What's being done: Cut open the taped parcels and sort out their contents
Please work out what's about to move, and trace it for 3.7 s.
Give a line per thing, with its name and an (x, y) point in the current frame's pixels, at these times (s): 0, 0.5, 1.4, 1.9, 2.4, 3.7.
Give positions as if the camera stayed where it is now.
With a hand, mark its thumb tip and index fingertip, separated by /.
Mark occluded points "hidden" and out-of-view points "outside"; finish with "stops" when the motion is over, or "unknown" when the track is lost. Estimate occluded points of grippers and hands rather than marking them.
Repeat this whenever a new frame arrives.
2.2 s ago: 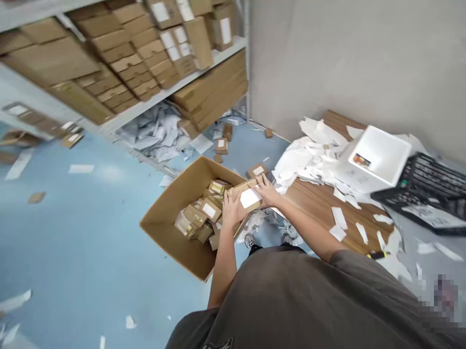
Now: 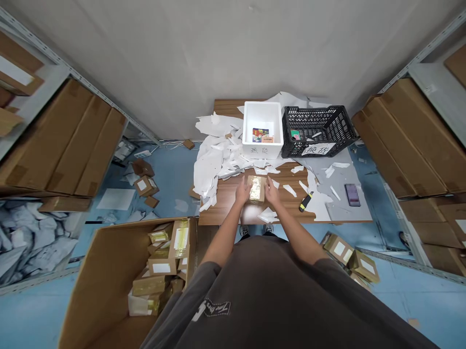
yellow and black utility knife: (306, 202) (306, 202) (306, 202) (306, 202) (306, 202) (295, 188)
left hand: (251, 185)/(245, 177) (252, 190)/(249, 181) (252, 184)/(246, 180) (253, 193)/(252, 184) (256, 201)/(249, 181) (255, 209)/(250, 183)
right hand: (266, 186)/(268, 178) (265, 190)/(263, 180) (267, 183)/(266, 175) (266, 191)/(262, 182) (262, 194)/(261, 182) (289, 188)/(289, 181)

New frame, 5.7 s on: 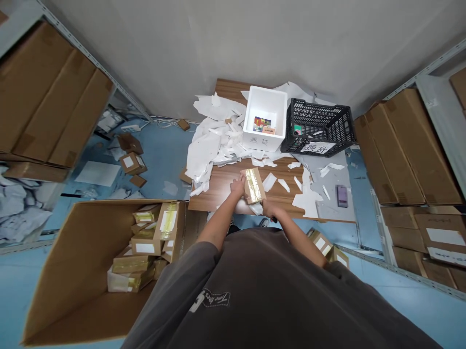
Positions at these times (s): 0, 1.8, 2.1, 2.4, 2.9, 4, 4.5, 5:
yellow and black utility knife: hidden hidden (280, 203) (275, 202) (271, 201) (267, 197) (268, 184) (271, 197)
left hand: (248, 199)/(246, 174) (256, 206)/(259, 190) (257, 198)/(257, 184) (256, 197)/(255, 181) (255, 197)/(255, 184) (243, 200)/(252, 198) (252, 201)/(253, 194) (256, 204)/(256, 191)

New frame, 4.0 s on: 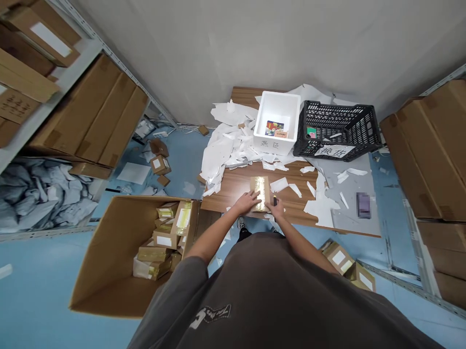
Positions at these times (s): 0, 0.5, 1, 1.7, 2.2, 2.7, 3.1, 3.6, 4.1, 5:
yellow and black utility knife: (275, 202) (276, 188) (278, 202) (277, 202) (278, 212) (279, 204) (275, 204) (280, 204) (310, 202) (276, 207)
left hand: (251, 203)/(260, 202) (260, 205)/(262, 198) (265, 208)/(265, 195) (263, 209)/(265, 192) (263, 208)/(263, 194) (261, 199)/(259, 182) (264, 196)/(260, 186) (267, 196)/(264, 188) (261, 194)/(257, 187) (262, 205)/(254, 190)
right hand: (267, 201)/(273, 196) (269, 191)/(275, 186) (278, 204)/(278, 206) (272, 203)/(278, 205) (271, 209)/(275, 213) (281, 203)/(280, 207) (273, 207)/(274, 203) (278, 205)/(281, 203) (297, 204)/(301, 202) (270, 198)/(270, 198)

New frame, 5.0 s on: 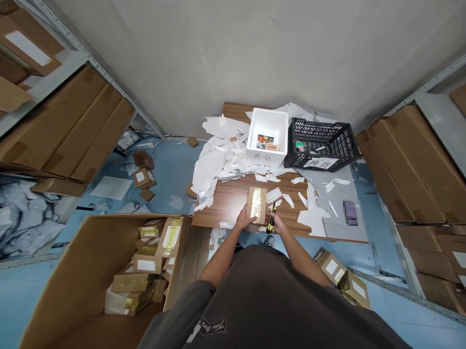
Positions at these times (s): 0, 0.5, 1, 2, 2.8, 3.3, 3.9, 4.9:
small taped cardboard parcel: (256, 205) (252, 201) stops
yellow and black utility knife: (272, 219) (261, 217) (274, 209) (253, 191) (263, 210) (272, 213) (272, 202) (267, 219)
left hand: (257, 218)/(249, 202) (245, 210)/(246, 209) (251, 209)/(251, 209) (251, 212)/(245, 190) (251, 211)/(246, 190) (249, 210)/(250, 195) (257, 210)/(261, 205) (255, 217)/(260, 202)
right hand: (265, 211)/(265, 211) (259, 214)/(255, 206) (270, 210)/(264, 202) (250, 191)/(252, 192) (254, 214)/(257, 211) (264, 213)/(267, 213) (263, 207)/(269, 201) (269, 218)/(267, 223)

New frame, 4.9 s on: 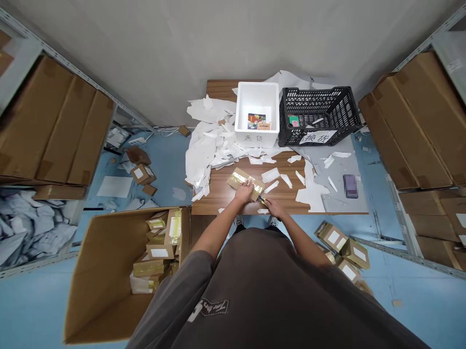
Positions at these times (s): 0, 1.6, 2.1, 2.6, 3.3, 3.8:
yellow and black utility knife: (264, 202) (276, 195) (269, 192) (263, 189) stops
left hand: (251, 201)/(254, 185) (251, 190)/(247, 179) (239, 198)/(236, 189) (245, 195)/(249, 194) (253, 200)/(253, 186) (252, 202)/(251, 183)
right hand: (265, 200)/(264, 205) (269, 195)/(273, 194) unknown

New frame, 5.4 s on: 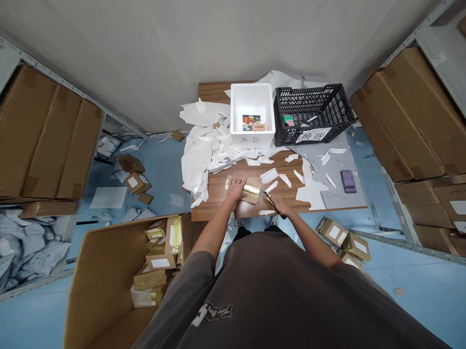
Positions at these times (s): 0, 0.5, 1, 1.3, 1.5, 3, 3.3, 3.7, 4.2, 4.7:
small taped cardboard parcel: (243, 190) (244, 192) (243, 191) (245, 193) (240, 188) (229, 192) (224, 193) (228, 192) (227, 193) (221, 195)
yellow and black utility knife: hidden (264, 196) (282, 189) (263, 196) (257, 181) (294, 200) stops
left hand: (249, 194)/(247, 178) (249, 190)/(245, 182) (249, 190)/(246, 183) (249, 190)/(244, 183) (239, 196)/(235, 189) (218, 201)/(215, 194) (217, 209)/(216, 197) (224, 200)/(224, 204) (231, 214)/(228, 213) (221, 215)/(221, 215)

